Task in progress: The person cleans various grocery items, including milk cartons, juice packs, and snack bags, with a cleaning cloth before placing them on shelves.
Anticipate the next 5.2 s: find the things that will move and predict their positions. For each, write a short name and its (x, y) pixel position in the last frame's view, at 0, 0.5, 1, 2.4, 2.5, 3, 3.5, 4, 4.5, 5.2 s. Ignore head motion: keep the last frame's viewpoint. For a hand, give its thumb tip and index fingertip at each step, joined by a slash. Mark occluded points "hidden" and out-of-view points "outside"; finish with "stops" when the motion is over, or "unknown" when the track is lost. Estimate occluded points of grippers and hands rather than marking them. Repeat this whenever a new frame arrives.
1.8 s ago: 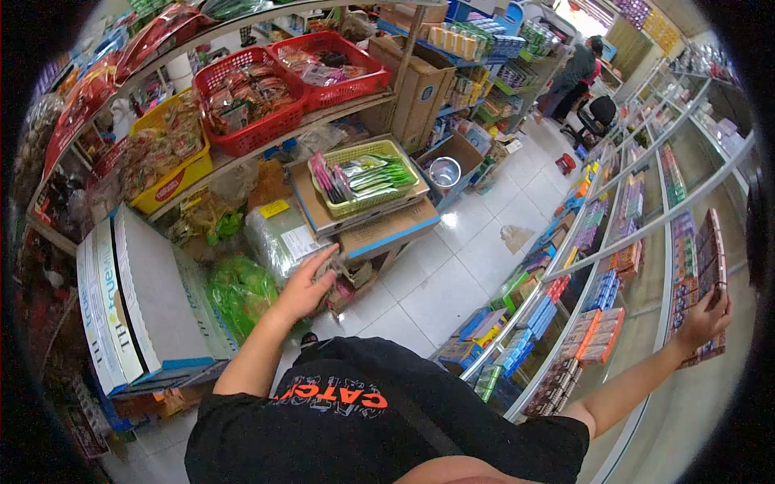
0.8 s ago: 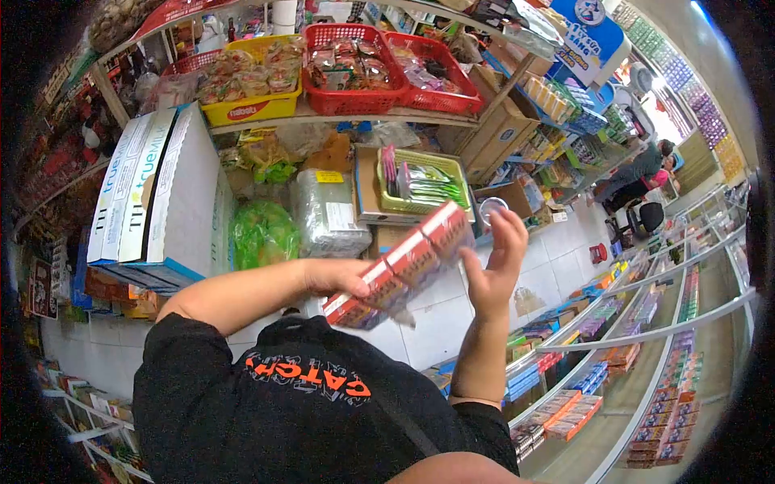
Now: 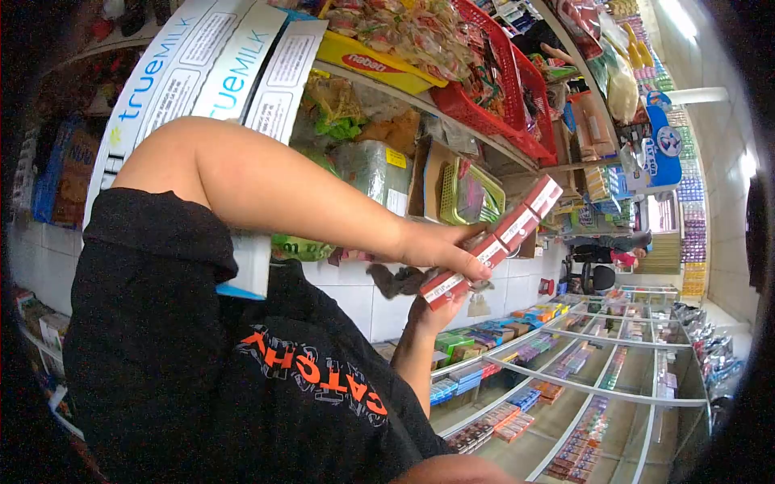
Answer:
red SUSU milk carton four-pack: (494, 242) (454, 235) (436, 211) (457, 264) (471, 248) (438, 267) (429, 251) (445, 249) (443, 249) (460, 263)
grey cleaning cloth: (477, 278) (479, 235) (450, 232) (518, 236) (489, 244) (496, 260) (468, 246) (463, 264) (461, 250) (456, 256)
left hand: (490, 276)/(499, 239) (463, 241)/(466, 246) (463, 247)/(448, 227) (478, 234)/(473, 271) (473, 220)/(471, 262) (453, 255)/(429, 269) (443, 241)/(415, 250) (437, 265)/(411, 247) (447, 261)/(418, 250) (440, 273)/(432, 265)
right hand: (457, 277)/(462, 261) (473, 257)/(472, 237) (445, 251)/(444, 233) (493, 259)/(517, 244) (467, 259)/(494, 238) (481, 271)/(503, 261) (467, 253)/(471, 251) (456, 278)/(460, 267) (454, 262)/(460, 249) (453, 272)/(460, 258)

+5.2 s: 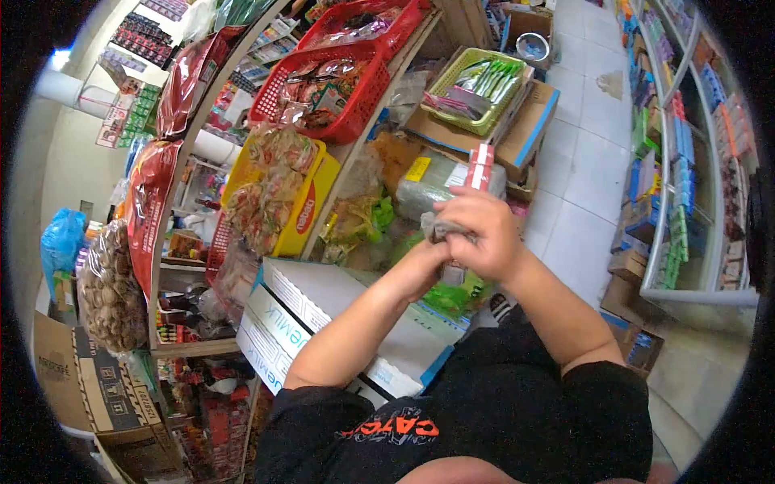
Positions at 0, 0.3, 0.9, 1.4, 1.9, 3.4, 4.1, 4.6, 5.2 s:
red SUSU milk carton four-pack: (472, 200) (502, 243) (526, 300) (583, 352) (663, 321) (668, 345) (661, 340) (666, 235) hidden
grey cleaning cloth: (441, 227) (522, 161) (563, 248) (597, 298) (676, 298) (651, 274) (620, 291) (600, 277) (746, 246)
left hand: (461, 243)/(471, 228) (489, 292)/(497, 232) (466, 372)/(516, 290) (537, 423)/(553, 274) (637, 388)/(638, 295) (655, 297)/(641, 288) (626, 317)/(610, 304) (568, 267)/(603, 247) unknown
right hand: (458, 235)/(449, 218) (527, 163)/(521, 152) (601, 216)/(578, 219) (609, 309)/(600, 296) (684, 295)/(668, 272) (691, 329)/(698, 287) (689, 321)/(690, 280) (709, 236)/(703, 213) unknown

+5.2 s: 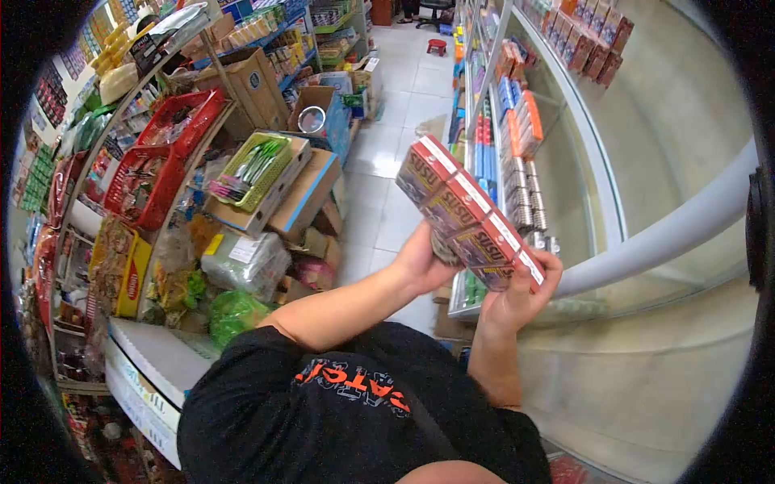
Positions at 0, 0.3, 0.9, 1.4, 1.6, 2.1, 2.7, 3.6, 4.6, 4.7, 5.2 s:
red SUSU milk carton four-pack: (467, 213) (446, 188) (472, 155) (516, 156) (566, 112) outside (582, 5) outside hidden hidden hidden
grey cleaning cloth: (444, 249) (446, 227) (475, 114) (465, 213) (457, 158) (399, 101) (365, 94) (349, 128) (312, 217) (305, 221) (148, 177)
brown chocolate milk carton four-pack: (529, 189) (529, 189) (529, 189) (529, 189) (529, 189) (529, 189) (529, 189) (529, 189) (500, 182) (487, 181) (267, 246)
left hand: (446, 205)/(476, 207) (444, 197)/(464, 201) (462, 103)/(476, 112) (488, 198)/(493, 218) (465, 142)/(477, 157) (395, 90)/(402, 97) (361, 88)/(367, 92) (344, 122)/(350, 124) (308, 211)/(312, 213) (301, 215)/(306, 218) (147, 161)/(133, 158)
right hand: (527, 267)/(536, 254) (473, 223)/(497, 216) (473, 192)/(497, 183) (514, 196)/(538, 217) (570, 159)/(595, 182) outside/(609, 3) (596, 1)/(622, 11) (505, 81)/(511, 78) (498, 185)/(508, 171) (488, 186)/(496, 171) (276, 254)/(274, 228)

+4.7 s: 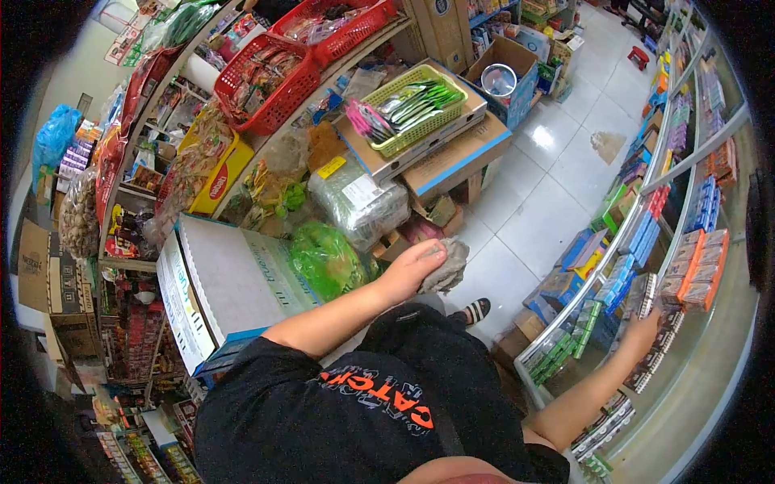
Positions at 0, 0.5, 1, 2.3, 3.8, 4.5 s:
grey cleaning cloth: (446, 265) (255, 95) (230, 220) (258, 342) (210, 339) (230, 312)
brown chocolate milk carton four-pack: (641, 306) (386, 284) (261, 324) (250, 326) (248, 312) (258, 332)
left hand: (445, 256)/(448, 260) (253, 80)/(240, 65) (230, 232)/(242, 204) (223, 297)/(262, 307) (231, 283)/(255, 298) (240, 297)/(268, 310)
right hand: (638, 317)/(655, 307) (388, 309)/(401, 279) (257, 355)/(262, 332) (260, 356)/(265, 343) (216, 346)/(209, 340) (231, 321)/(231, 313)

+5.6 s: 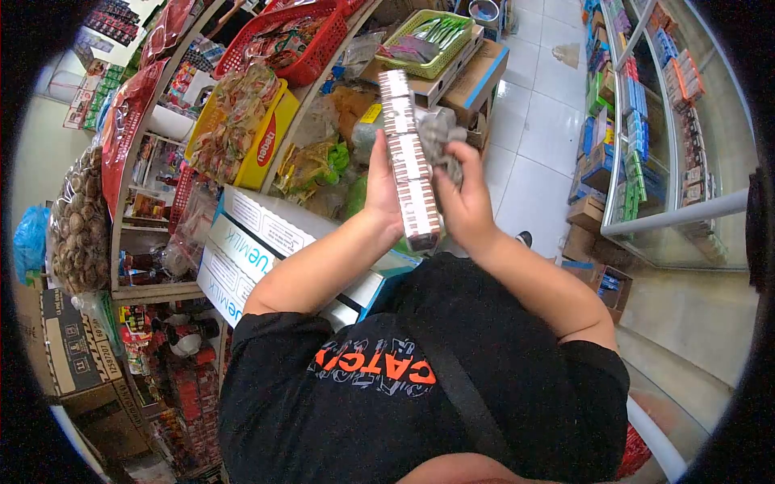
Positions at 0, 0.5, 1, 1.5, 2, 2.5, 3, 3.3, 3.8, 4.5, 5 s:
grey cleaning cloth: (441, 139) (397, 180) (496, 107) (481, 139) (541, 232) (510, 233) (521, 228) (498, 263) (491, 252) (514, 227) (502, 240)
brown chocolate milk carton four-pack: (409, 160) (433, 181) (425, 171) (428, 173) (428, 184) (428, 186) (425, 203) (423, 194) (430, 186) (431, 197) (426, 188)
left hand: (375, 128)/(430, 125) (393, 153)/(431, 143) (382, 134)/(452, 134) (384, 130)/(457, 130) (394, 139)/(461, 146) (401, 145)/(460, 148) (401, 154)/(469, 162) (402, 147)/(461, 156) (404, 149)/(467, 153) (399, 157)/(474, 166) (399, 150)/(468, 159)
right hand: (436, 171)/(447, 143) (402, 201)/(405, 182) (504, 100)/(509, 84) (496, 133)/(489, 119) (548, 167)/(516, 216) (525, 164)/(495, 199) (535, 155)/(510, 191) (536, 175)/(499, 218) (513, 175)/(487, 211) (528, 158)/(507, 191) (526, 160)/(501, 197)

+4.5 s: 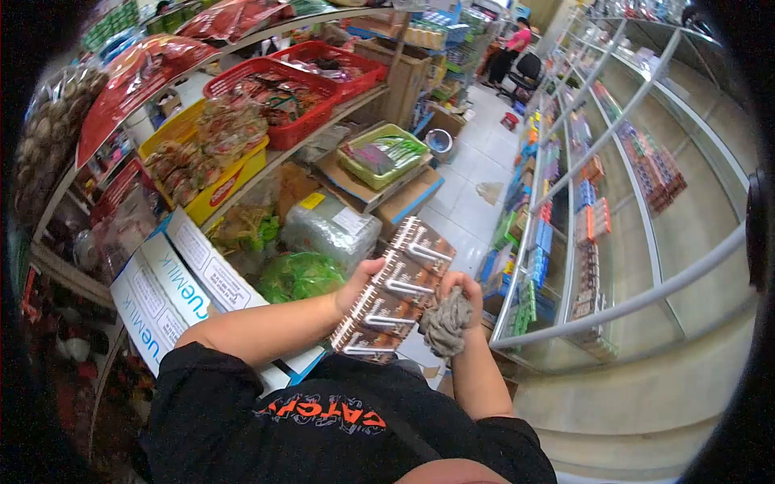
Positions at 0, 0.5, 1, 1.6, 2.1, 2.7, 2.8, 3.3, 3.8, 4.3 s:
grey cleaning cloth: (447, 322) (438, 330) (394, 307) (387, 280) (384, 281) (394, 288) (429, 268) (471, 298) (485, 300) (500, 273)
brown chocolate milk carton four-pack: (394, 290) (389, 283) (370, 268) (381, 278) (384, 281) (382, 270) (389, 277) (445, 296) (468, 310) (475, 307)
left hand: (383, 255)/(426, 275) (382, 250)/(423, 269) (359, 239)/(388, 248) (374, 241)/(400, 259) (376, 243)/(398, 265) (369, 231)/(405, 251) (380, 229)/(415, 253) (441, 258)/(450, 270) (442, 286)/(467, 269) (452, 289)/(471, 270)
right hand: (468, 276)/(445, 297) (468, 277)/(441, 300) (380, 309)/(389, 300) (377, 286)/(385, 273) (377, 289)/(384, 280) (386, 306)/(396, 289) (420, 280)/(430, 265) (466, 303)/(473, 288) (481, 309)/(485, 293) (496, 317)/(501, 302)

